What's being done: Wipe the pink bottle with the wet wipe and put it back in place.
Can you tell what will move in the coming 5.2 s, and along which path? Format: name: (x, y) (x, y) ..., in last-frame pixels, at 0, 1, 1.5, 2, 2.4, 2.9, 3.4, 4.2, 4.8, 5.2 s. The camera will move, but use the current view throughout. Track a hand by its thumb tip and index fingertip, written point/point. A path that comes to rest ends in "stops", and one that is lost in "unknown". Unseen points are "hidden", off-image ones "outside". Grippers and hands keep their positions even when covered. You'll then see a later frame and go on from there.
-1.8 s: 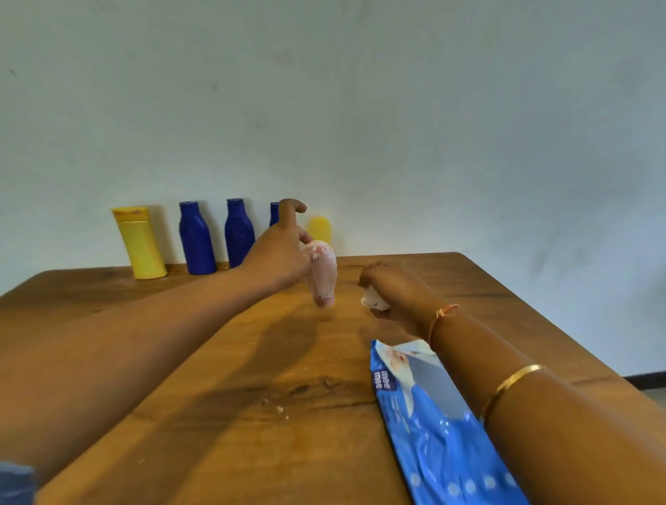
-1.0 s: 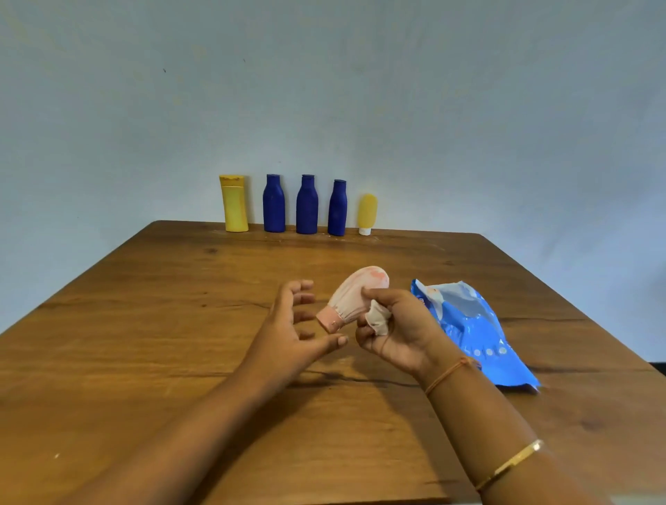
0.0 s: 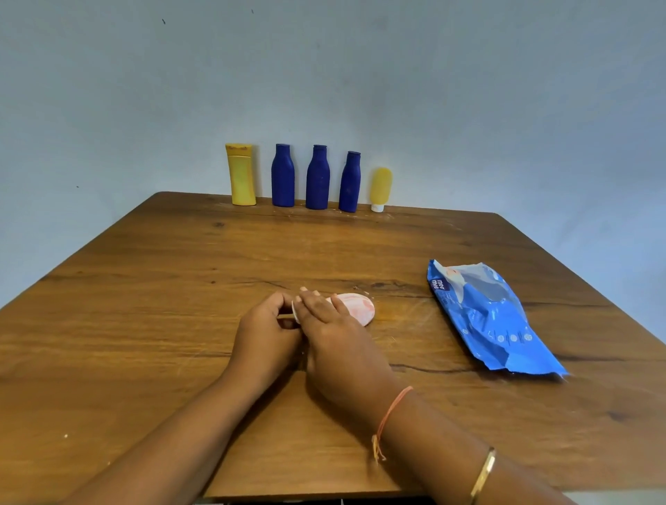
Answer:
pink squeeze bottle: (344, 306) (332, 318) (322, 316) (341, 311) (358, 301) (361, 300) (342, 310) (335, 312) (334, 317) (320, 313)
white wet wipe: (296, 311) (334, 296) (325, 301) (363, 296) (321, 296) (341, 293) (360, 290) (352, 303) (336, 299) (323, 301)
left hand: (307, 322)/(310, 311) (326, 336)/(315, 309) (325, 334)/(316, 308) (326, 333)/(317, 308) (324, 326)/(322, 305) (321, 329)/(323, 304) (325, 331)/(320, 302) (324, 329)/(313, 300) (324, 330)/(317, 303) (325, 325)/(318, 303)
right hand: (311, 336)/(294, 285) (337, 296)/(324, 281) (328, 313)/(319, 275) (367, 308)/(357, 283) (324, 325)/(315, 277) (318, 321)/(311, 290) (360, 315)/(360, 278) (359, 306)/(347, 280) (349, 290)/(343, 293) (322, 308)/(316, 279)

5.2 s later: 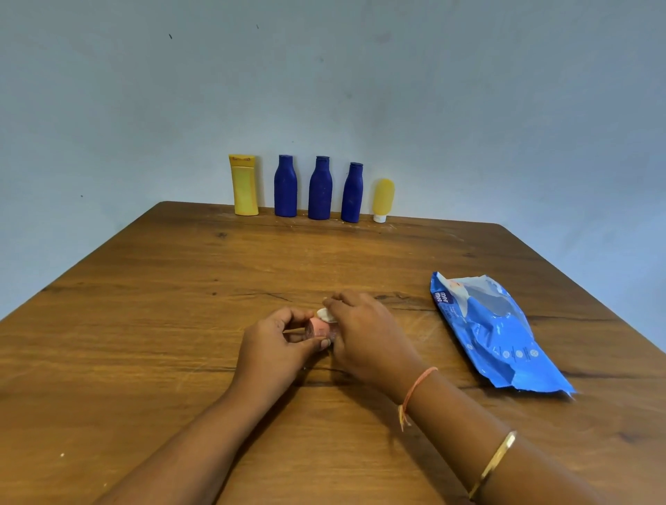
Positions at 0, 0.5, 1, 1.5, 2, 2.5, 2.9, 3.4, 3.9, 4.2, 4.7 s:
pink squeeze bottle: (323, 327) (334, 327) (357, 320) (323, 325) (332, 326) (334, 326) (339, 324) (349, 320) (336, 325) (339, 323) (345, 320)
white wet wipe: (326, 314) (348, 325) (314, 328) hidden hidden hidden hidden hidden (352, 322) (370, 317) (320, 316)
left hand: (328, 339)/(321, 317) (327, 340)/(317, 314) (318, 336)/(323, 314) (322, 343)/(319, 310) (323, 344)/(320, 311) (324, 344)/(320, 311) (324, 343)/(318, 310) (310, 331)/(319, 315) (326, 341)/(319, 310) (328, 344)/(319, 307) (325, 334)/(328, 316)
right hand: (324, 322)/(319, 292) (353, 326)/(337, 297) (316, 333)/(309, 290) (335, 326)/(327, 289) (341, 329)/(338, 296) (344, 328)/(338, 293) (365, 329)/(352, 288) (311, 347)/(295, 297) (359, 327)/(344, 286) (368, 328)/(356, 297) (322, 311)/(316, 306)

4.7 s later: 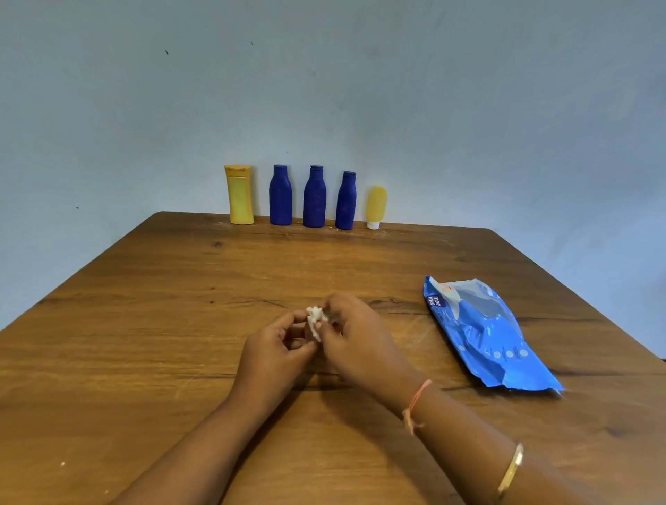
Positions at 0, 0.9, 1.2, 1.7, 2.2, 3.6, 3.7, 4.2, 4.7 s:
pink squeeze bottle: (341, 324) (351, 317) (336, 325) (331, 329) (365, 316) (337, 325) (339, 325) (351, 317) (350, 317)
white wet wipe: (316, 321) (357, 316) (368, 315) hidden hidden (359, 308) (367, 310) hidden hidden
right hand: (318, 316)/(312, 311) (312, 344)/(294, 300) (371, 314)/(356, 294) (347, 325)/(333, 299) (319, 335)/(306, 306) (359, 307)/(349, 295) (371, 309)/(354, 293) (312, 346)/(294, 298) (313, 334)/(301, 293)

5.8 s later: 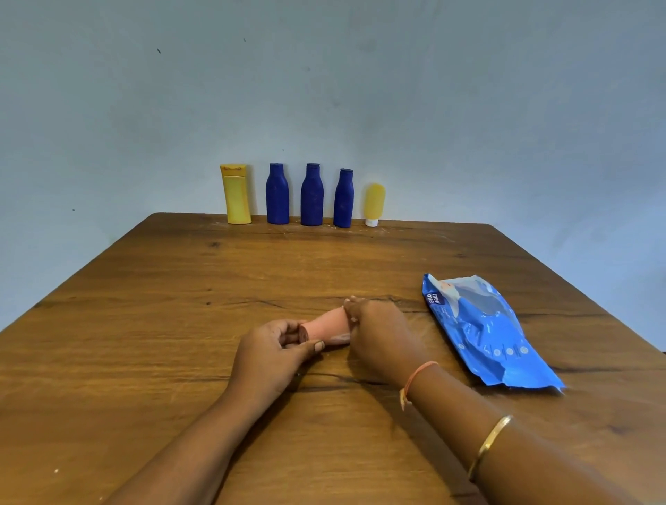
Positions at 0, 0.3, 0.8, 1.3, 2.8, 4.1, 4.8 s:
pink squeeze bottle: (332, 326) (341, 321) (339, 321) (332, 325) (320, 329) (330, 323) (347, 315)
white wet wipe: (349, 310) (350, 311) (352, 311) (355, 312) hidden (363, 312) (298, 328)
left hand: (322, 342)/(315, 324) (305, 343)/(315, 335) (302, 337)/(312, 337) (321, 341)/(314, 309) (321, 343)/(316, 317) (317, 335)/(310, 313) (302, 333)/(312, 320)
right hand: (351, 321)/(342, 302) (302, 351)/(285, 305) (299, 344)/(281, 307) (364, 323)/(350, 304) (336, 333)/(318, 295) (368, 321)/(360, 287) (307, 359)/(288, 325)

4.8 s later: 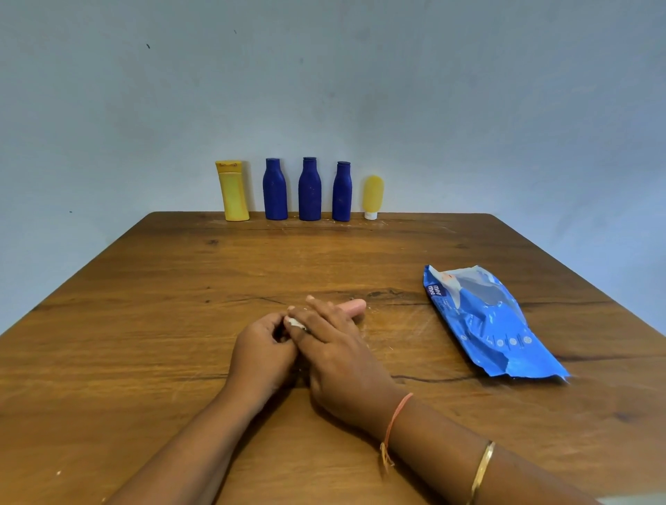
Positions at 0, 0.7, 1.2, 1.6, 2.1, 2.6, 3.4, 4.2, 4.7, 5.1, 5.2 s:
pink squeeze bottle: (347, 309) (314, 323) (332, 317) (331, 321) (339, 313) (334, 317) (324, 321) (323, 314) (336, 312) (310, 319) (296, 321)
white wet wipe: (298, 324) (348, 307) (379, 296) (369, 292) (331, 311) (284, 334) (353, 312) (363, 306) (365, 289) (317, 290) (293, 294)
left hand: (302, 329)/(312, 315) (316, 333)/(312, 315) (314, 322)/(312, 321) (300, 312)/(308, 310) (307, 329)/(310, 313) (303, 332)/(308, 319) (316, 336)/(309, 310) (312, 334)/(308, 308) (314, 339)/(318, 312) (323, 336)/(314, 301) (311, 330)/(311, 312)
right hand: (307, 355)/(288, 321) (329, 323)/(315, 285) (381, 303)/(367, 282) (372, 296)/(362, 273) (307, 329)/(292, 288) (303, 341)/(280, 295) (363, 322)/(351, 287) (372, 309)/(358, 283) (371, 297)/(349, 283) (324, 296)/(307, 269) (297, 317)/(284, 278)

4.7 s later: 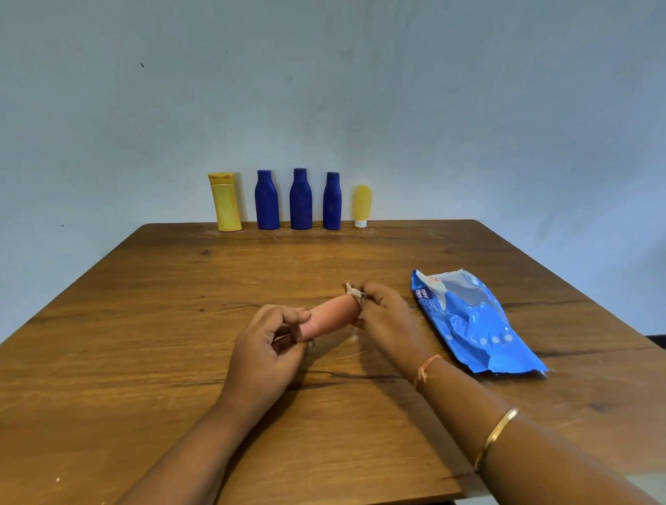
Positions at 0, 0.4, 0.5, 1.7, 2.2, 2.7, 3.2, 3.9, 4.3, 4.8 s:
pink squeeze bottle: (327, 317) (302, 323) (288, 325) (286, 308) (277, 305) (266, 304) (258, 301) (274, 304) (278, 306) (282, 308)
white wet wipe: (355, 294) (308, 295) (285, 299) (313, 322) (315, 318) (295, 309) (302, 309) hidden hidden (317, 303)
left hand: (306, 343)/(310, 317) (315, 339)/(305, 306) (303, 334)/(303, 317) (300, 318)/(291, 301) (286, 310)/(279, 295) (275, 304)/(274, 297) (271, 301)/(268, 296) (290, 302)/(295, 299) (283, 307)/(283, 293) (282, 304)/(288, 300)
right hand: (360, 301)/(339, 288) (315, 301)/(298, 275) (289, 322)/(276, 285) (309, 320)/(294, 327) (312, 319)/(295, 307) (302, 323)/(289, 286) (281, 359)/(293, 317) (309, 333)/(307, 293) (290, 323)/(294, 286) (305, 338)/(297, 286)

